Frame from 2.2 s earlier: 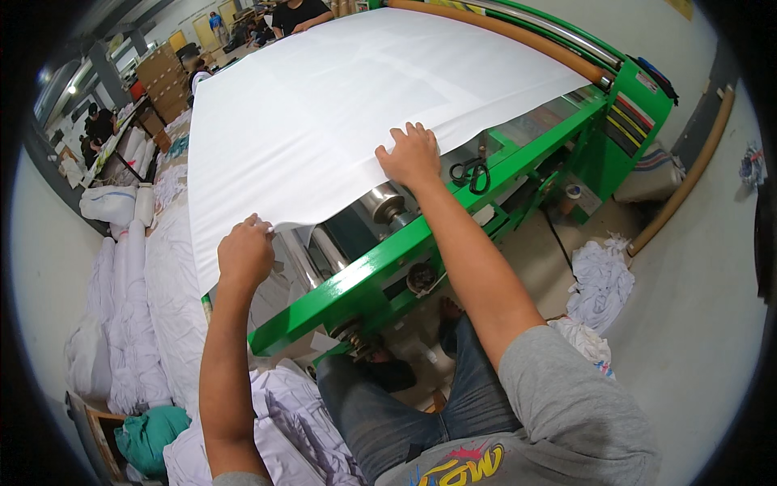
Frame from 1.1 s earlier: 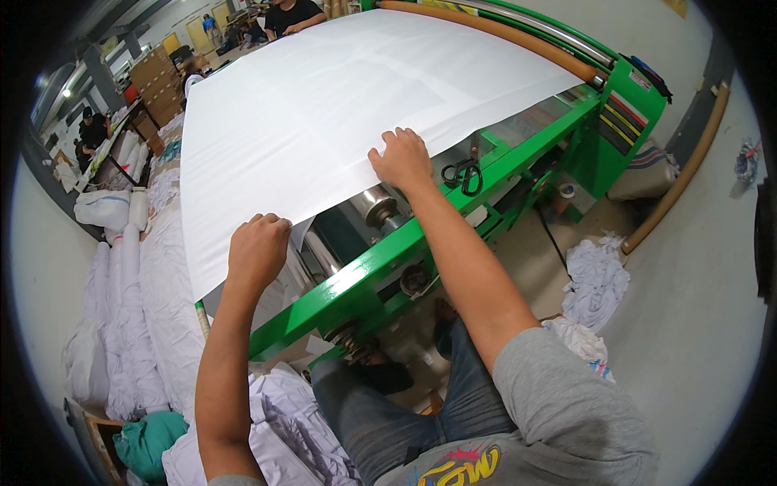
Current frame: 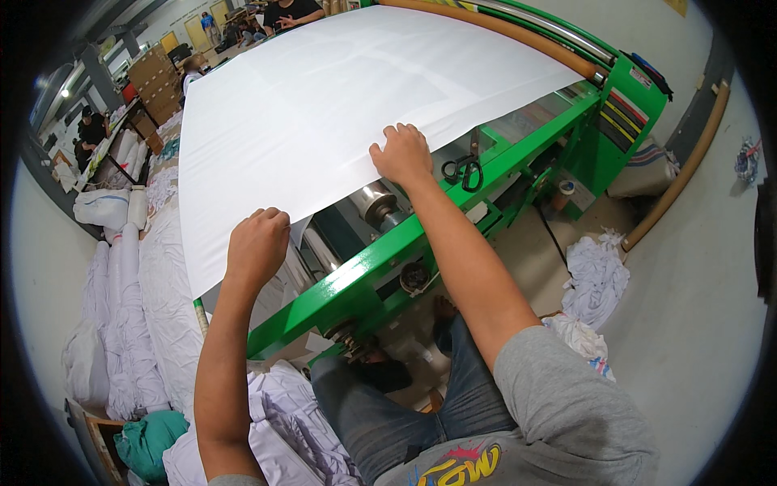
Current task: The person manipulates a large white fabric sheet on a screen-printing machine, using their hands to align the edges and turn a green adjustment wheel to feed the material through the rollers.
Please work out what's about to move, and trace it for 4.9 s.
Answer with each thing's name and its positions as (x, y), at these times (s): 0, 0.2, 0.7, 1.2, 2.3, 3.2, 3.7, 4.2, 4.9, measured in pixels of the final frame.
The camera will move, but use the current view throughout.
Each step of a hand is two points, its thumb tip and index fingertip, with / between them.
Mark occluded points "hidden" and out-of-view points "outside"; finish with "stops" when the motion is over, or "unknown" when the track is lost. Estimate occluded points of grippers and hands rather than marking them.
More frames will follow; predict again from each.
left hand: (285, 229)/(282, 231) (284, 229)/(281, 230) (283, 230)/(282, 229) (282, 234)/(283, 230) (285, 241)/(285, 216) (225, 275)/(210, 244) (235, 281)/(215, 251) (251, 279)/(222, 246) (275, 237)/(279, 225)

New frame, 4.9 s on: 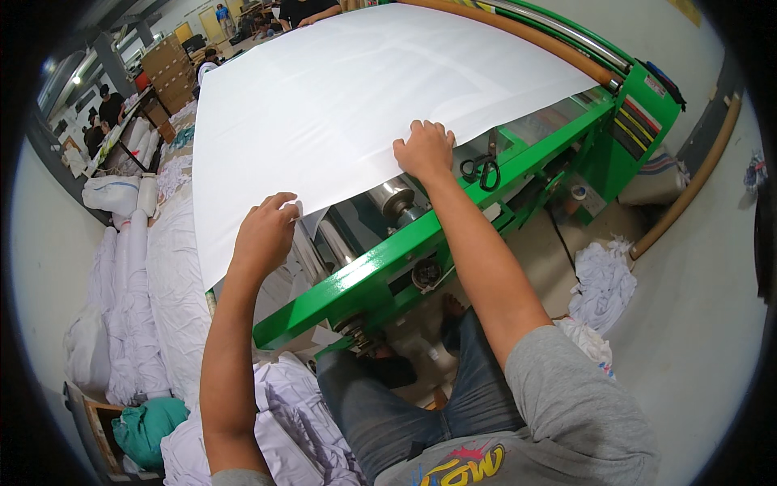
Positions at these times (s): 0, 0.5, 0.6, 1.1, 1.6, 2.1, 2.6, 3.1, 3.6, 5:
left hand: (290, 226)/(295, 215) (297, 233)/(297, 225) (301, 231)/(295, 226) (246, 237)/(211, 215) (263, 262)/(227, 225) (261, 251)/(229, 220) (274, 275)/(242, 228) (275, 255)/(250, 217) (252, 257)/(225, 225) (266, 247)/(275, 220)

